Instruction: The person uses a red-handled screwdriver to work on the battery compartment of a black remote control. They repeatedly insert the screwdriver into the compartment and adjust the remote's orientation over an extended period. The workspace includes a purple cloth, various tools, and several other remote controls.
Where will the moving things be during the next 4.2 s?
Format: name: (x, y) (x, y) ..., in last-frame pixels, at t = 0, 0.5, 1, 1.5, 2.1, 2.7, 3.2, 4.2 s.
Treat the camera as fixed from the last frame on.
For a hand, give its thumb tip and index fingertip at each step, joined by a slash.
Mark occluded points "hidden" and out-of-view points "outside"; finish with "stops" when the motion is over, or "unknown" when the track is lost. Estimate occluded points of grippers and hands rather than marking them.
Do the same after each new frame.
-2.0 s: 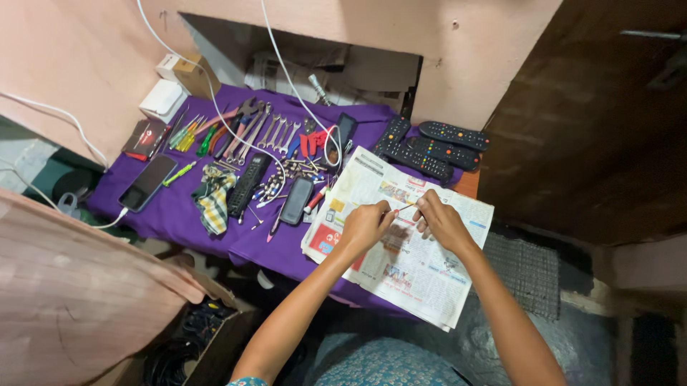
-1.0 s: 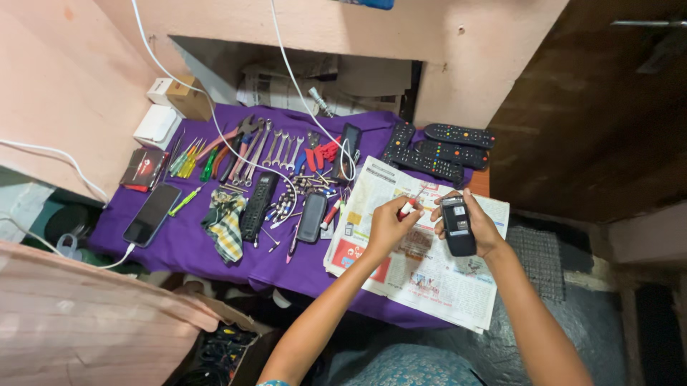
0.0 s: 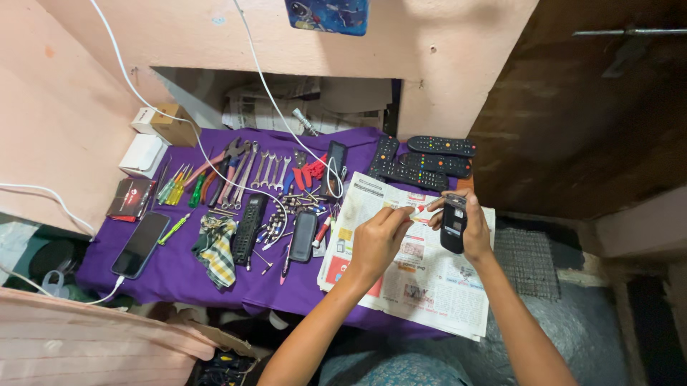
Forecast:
red-handled screwdriver: (418, 209) (423, 208) (429, 208) (434, 208) (439, 211) (433, 218) (416, 221) (398, 227)
black remote with open battery compartment: (453, 224) (455, 221) (459, 222) (463, 223) (468, 228) (472, 234) (449, 240) (430, 234)
left hand: (411, 222)/(412, 211) (417, 221)/(417, 209) (421, 221)/(421, 209) (422, 224)/(428, 208) (428, 227)/(439, 210) (439, 227)/(429, 211) (413, 226)/(400, 226) (400, 228)/(392, 229)
right hand: (475, 194)/(446, 198) (479, 193)/(449, 194) (482, 193)/(452, 195) (485, 195)/(455, 197) (491, 198)/(461, 201) (492, 203)/(464, 210) (452, 208)/(437, 217) (418, 236)/(434, 226)

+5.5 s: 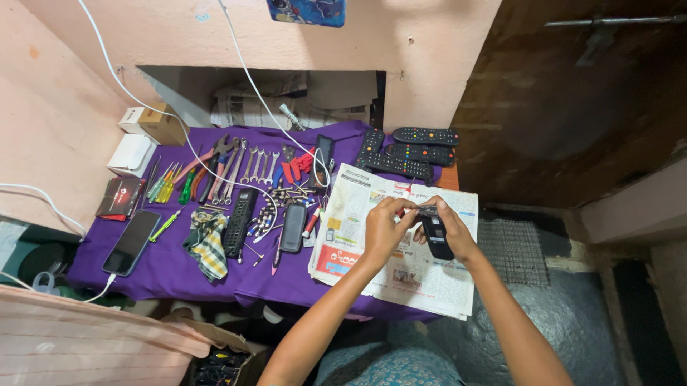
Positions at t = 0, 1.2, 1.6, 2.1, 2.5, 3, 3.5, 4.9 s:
red-handled screwdriver: (406, 210) (412, 195) (414, 191) (414, 191) (416, 192) (415, 190) (413, 190) (409, 189)
black remote with open battery compartment: (435, 233) (453, 222) (450, 220) stops
left hand: (416, 212)/(413, 208) (406, 201)/(404, 185) (409, 197)/(403, 184) (407, 196)/(394, 195) (410, 195)/(397, 194) (409, 195)/(396, 190) (408, 195)/(395, 192) (397, 195)/(407, 175)
right hand: (442, 199)/(418, 213) (476, 187)/(442, 194) (473, 186)/(438, 191) (472, 184)/(438, 191) (471, 184)/(438, 193) (469, 183)/(433, 194) (467, 183)/(433, 192) (462, 185)/(431, 195)

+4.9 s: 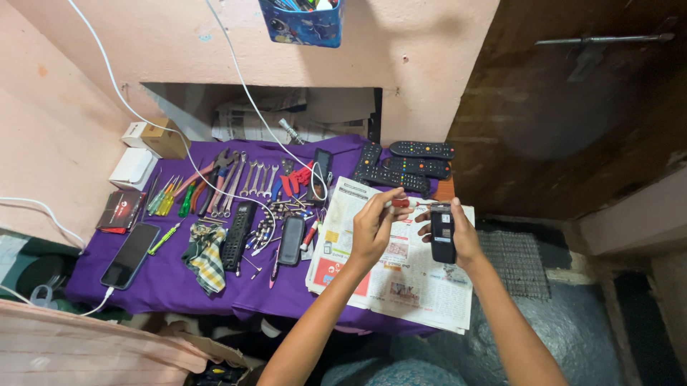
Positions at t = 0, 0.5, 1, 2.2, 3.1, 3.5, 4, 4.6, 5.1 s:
red-handled screwdriver: (404, 203) (404, 207) (403, 205) (407, 206) (373, 215) (372, 216) (400, 210) (405, 214) (408, 213)
black remote with open battery compartment: (442, 233) (441, 234) (443, 234) (441, 235) (412, 231) (418, 222) (436, 236) (443, 233) (443, 232)
left hand: (392, 209)/(401, 189) (406, 200)/(398, 208) (392, 207)/(394, 185) (403, 205)/(389, 196) (371, 203)/(362, 212) (370, 209)/(365, 210) (395, 217)/(397, 205) (406, 220)/(394, 215) (408, 219)/(395, 216)
right hand: (458, 198)/(428, 207) (453, 200)/(426, 210) (456, 199)/(427, 208) (453, 199)/(427, 209) (401, 236)/(416, 226) (408, 223)/(419, 225) (449, 201)/(420, 211) (462, 199)/(429, 207) (460, 198)/(428, 209)

